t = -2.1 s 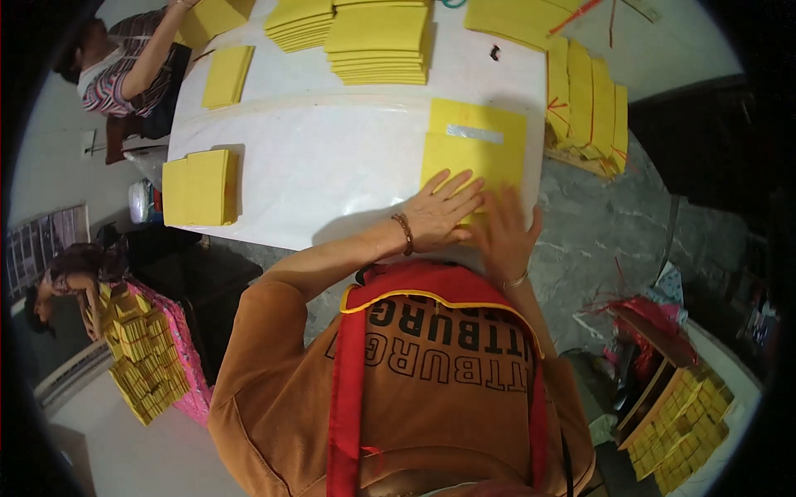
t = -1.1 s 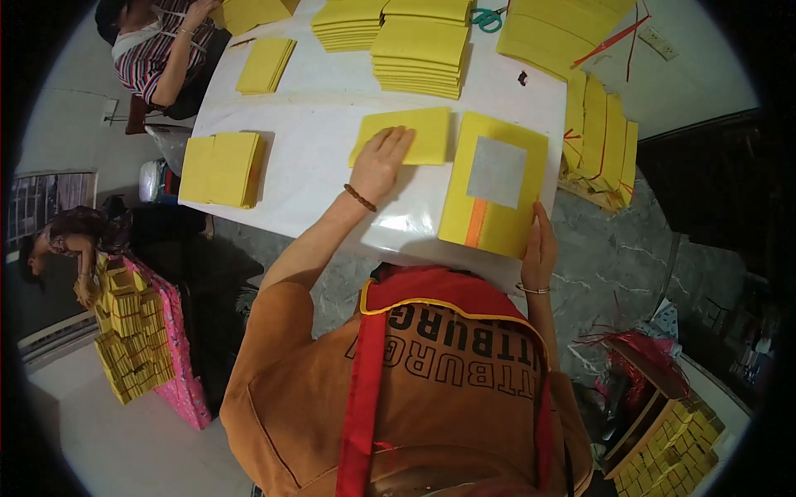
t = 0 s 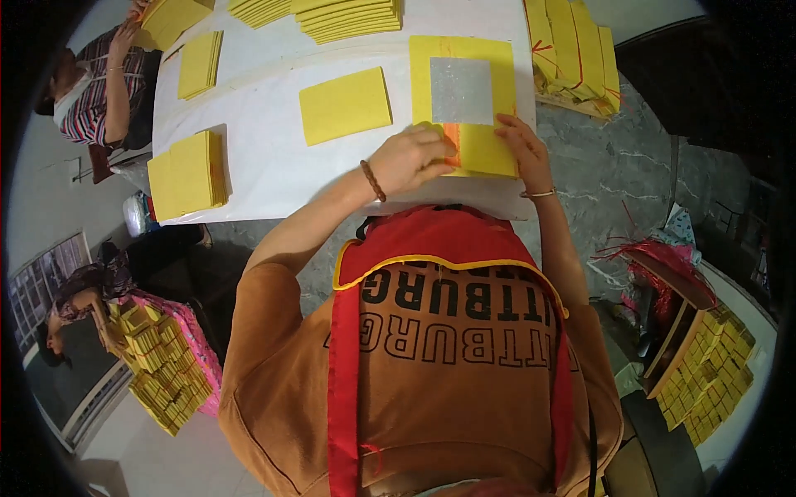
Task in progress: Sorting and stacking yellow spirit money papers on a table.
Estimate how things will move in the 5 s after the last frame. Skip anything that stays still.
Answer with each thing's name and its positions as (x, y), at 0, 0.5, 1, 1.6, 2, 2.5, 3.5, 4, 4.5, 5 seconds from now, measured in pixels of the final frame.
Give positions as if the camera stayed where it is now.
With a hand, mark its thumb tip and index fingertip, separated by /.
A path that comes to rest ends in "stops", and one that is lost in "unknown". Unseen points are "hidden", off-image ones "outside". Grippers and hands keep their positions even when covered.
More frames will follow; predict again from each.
bunch of yellow spirit money papers: (463, 104) (461, 104) (462, 103) (464, 101) (468, 124) (463, 116) (462, 114) (461, 112) (442, 101) (345, 107)
left hand: (450, 172)/(452, 152) (443, 149)/(441, 148) (443, 147)/(439, 148) (442, 159)/(445, 153) (411, 147)/(439, 134) (424, 131)/(423, 128) (469, 178)/(475, 129) (465, 169)/(473, 129) (442, 118)/(453, 88) (356, 129)/(360, 98)
right hand: (505, 136)/(496, 132) (522, 124)/(499, 126) (531, 128)/(502, 126) (502, 152)/(499, 136) (514, 158)/(512, 142) (500, 133)/(507, 106) (497, 128)/(506, 108) (479, 173)/(484, 139) (521, 147)/(525, 123) (495, 154)/(492, 137)

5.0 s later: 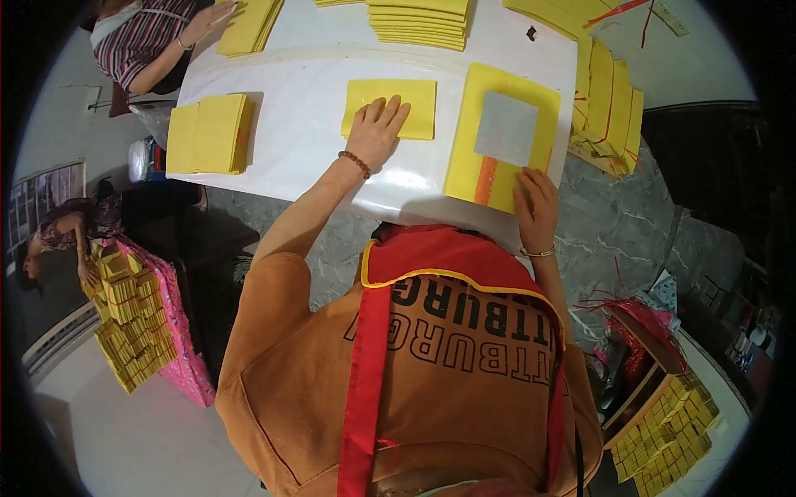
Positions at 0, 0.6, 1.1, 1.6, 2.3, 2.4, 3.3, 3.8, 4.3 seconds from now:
bunch of yellow spirit money papers: (504, 138) (504, 138) (501, 141) (501, 140) (502, 138) (503, 139) (511, 167) (502, 159) (503, 160)
left hand: (393, 134)/(405, 105) (432, 164)/(454, 135) (469, 192)/(469, 182) (467, 179)/(465, 178) (469, 171)/(465, 172) (469, 173)/(466, 172) (465, 169)/(462, 162) (466, 155)/(447, 157) (470, 153)/(457, 142)
right hand: (520, 192)/(522, 175) (519, 190)/(521, 175) (536, 181)/(527, 175) (541, 177)/(527, 174) (551, 182)/(532, 174) (534, 188)/(530, 176) (518, 210)/(519, 200) (524, 184)/(538, 161) (523, 182)/(536, 163)

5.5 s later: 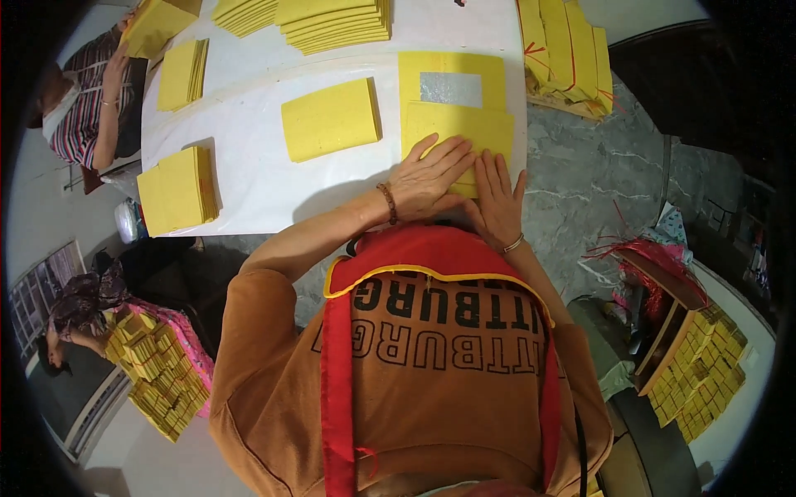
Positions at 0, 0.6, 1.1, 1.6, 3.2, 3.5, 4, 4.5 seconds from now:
bunch of yellow spirit money papers: (458, 142) (455, 145) (326, 122) stops
bunch of yellow spirit money papers: (451, 83) (451, 83) (451, 83) (451, 83) (451, 118) stops
left hand: (461, 199)/(472, 157) (455, 166)/(475, 137) (335, 139)/(341, 110) (337, 149)/(343, 111) (421, 161)/(423, 162) (421, 162)/(424, 162) (421, 161)/(424, 159) (430, 173)/(442, 160)
right hand: (465, 198)/(479, 160) (529, 168)/(533, 142) (515, 165)/(506, 148) (491, 170)/(492, 152) (519, 148)/(490, 150) (519, 152)/(490, 147) (520, 152)/(490, 147) (513, 154)/(490, 147)

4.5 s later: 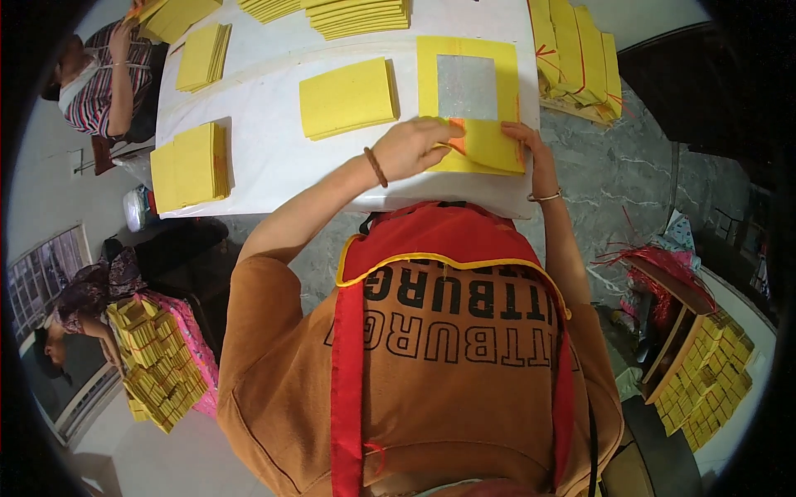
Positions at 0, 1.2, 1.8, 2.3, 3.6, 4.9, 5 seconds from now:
left hand: (448, 150)/(460, 138) (442, 141)/(439, 143) (441, 149)/(442, 149) (442, 145)/(441, 145) (452, 176)/(458, 149) (453, 140)/(448, 146) (453, 139)/(447, 146)

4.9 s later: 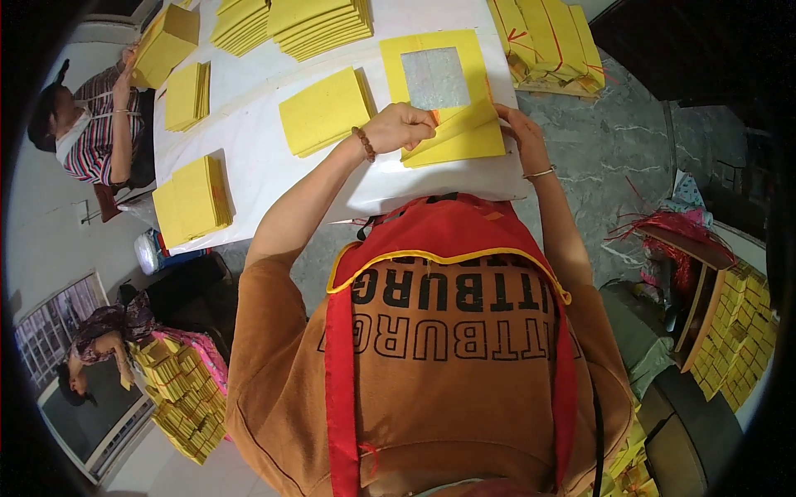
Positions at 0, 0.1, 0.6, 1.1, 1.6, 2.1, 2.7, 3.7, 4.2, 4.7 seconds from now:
left hand: (432, 133)/(429, 140) (432, 131)/(428, 140) (430, 137)/(429, 144) (427, 130)/(432, 133) (433, 118)/(434, 122) (427, 96)/(426, 103) (428, 93)/(433, 98) (432, 88)/(441, 94) (441, 91)/(446, 93) (443, 97)/(437, 82)
right hand: (511, 112)/(492, 108) (512, 111)/(493, 105) (508, 112)/(494, 109) (502, 114)/(493, 107) (479, 126)/(485, 101) (442, 146)/(446, 113) (481, 94)/(471, 83) (469, 97)/(460, 84) (448, 115)/(459, 84) (450, 115)/(459, 85)

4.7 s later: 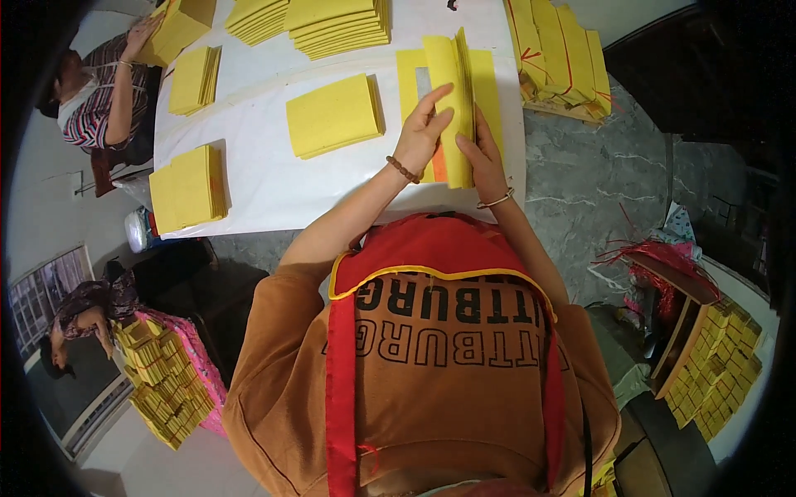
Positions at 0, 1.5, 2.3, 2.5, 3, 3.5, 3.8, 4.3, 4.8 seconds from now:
left hand: (453, 117)/(448, 100) (457, 115)/(454, 99) (459, 112)/(456, 93) (455, 108)/(449, 87) (458, 109)/(455, 91) (445, 102)/(441, 83) (458, 109)/(455, 91) (451, 104)/(444, 84) (465, 115)/(453, 86)

